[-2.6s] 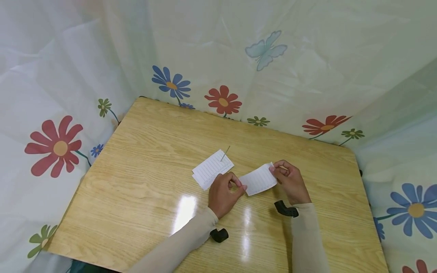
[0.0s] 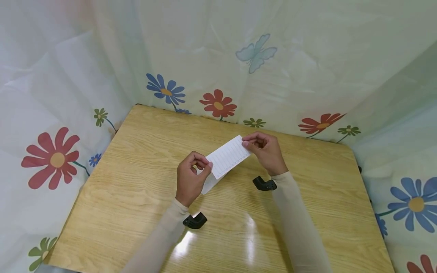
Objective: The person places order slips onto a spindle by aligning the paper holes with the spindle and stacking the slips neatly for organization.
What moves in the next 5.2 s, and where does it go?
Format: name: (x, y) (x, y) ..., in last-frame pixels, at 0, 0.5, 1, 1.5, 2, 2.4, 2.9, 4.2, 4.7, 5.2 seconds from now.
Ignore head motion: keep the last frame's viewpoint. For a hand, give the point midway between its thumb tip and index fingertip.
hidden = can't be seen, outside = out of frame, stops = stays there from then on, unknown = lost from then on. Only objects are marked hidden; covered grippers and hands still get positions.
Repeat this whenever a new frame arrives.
white lined order slip: (228, 157) (219, 155) (216, 156) (216, 157) (214, 159) (214, 162) (213, 165) (210, 171) stops
left hand: (220, 163) (211, 162) (208, 161) (208, 163) (207, 164) (206, 167) (205, 170) (205, 175) stops
right hand: (253, 141) (243, 138) (238, 139) (239, 141) (237, 144) (236, 147) (234, 150) (232, 158) stops

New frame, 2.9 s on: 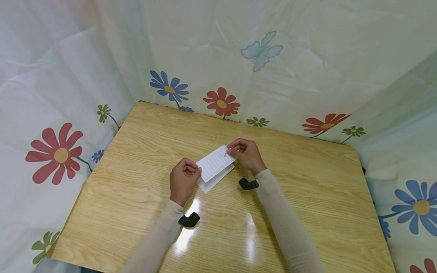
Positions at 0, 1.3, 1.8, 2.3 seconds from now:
right hand: (237, 149) (234, 157) stops

